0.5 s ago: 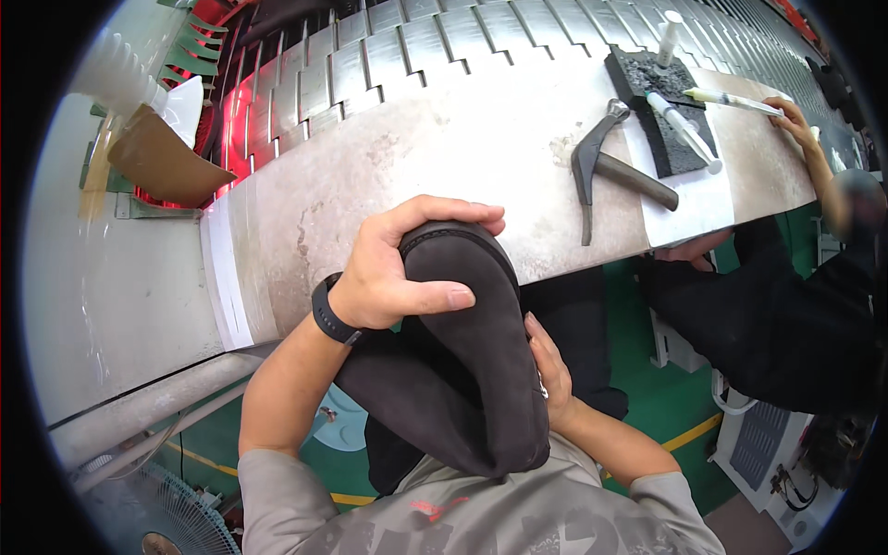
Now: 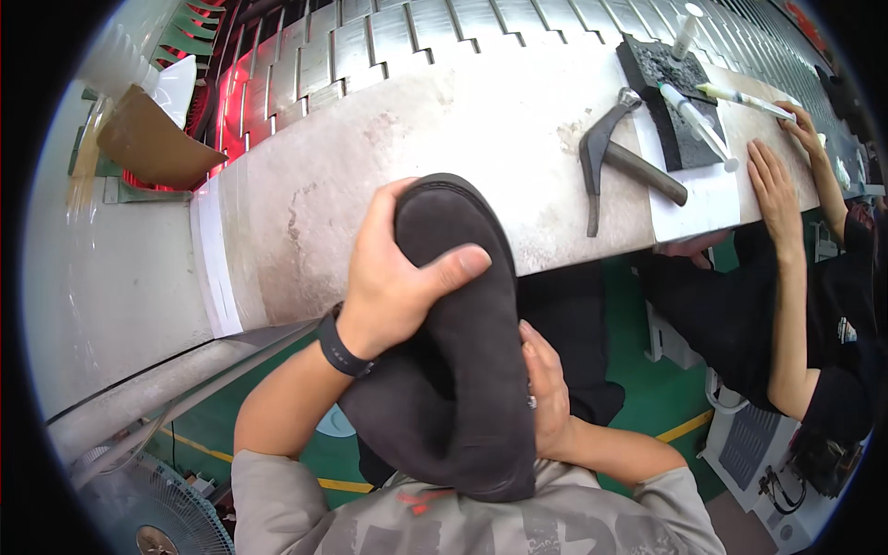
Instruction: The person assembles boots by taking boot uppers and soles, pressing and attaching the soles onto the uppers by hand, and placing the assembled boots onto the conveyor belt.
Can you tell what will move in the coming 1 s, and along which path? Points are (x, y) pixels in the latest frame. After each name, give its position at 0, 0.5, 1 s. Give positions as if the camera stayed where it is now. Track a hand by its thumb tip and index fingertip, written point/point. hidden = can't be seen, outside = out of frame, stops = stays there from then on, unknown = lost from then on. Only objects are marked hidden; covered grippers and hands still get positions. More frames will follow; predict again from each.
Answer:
black suede boot with sole: (465, 350) (452, 426) (459, 429)
left hand: (477, 236)/(434, 182) (513, 392)/(519, 288) (526, 396)/(542, 249)
right hand: (485, 394)/(533, 338) (541, 279)/(530, 341) (526, 313)/(523, 321)

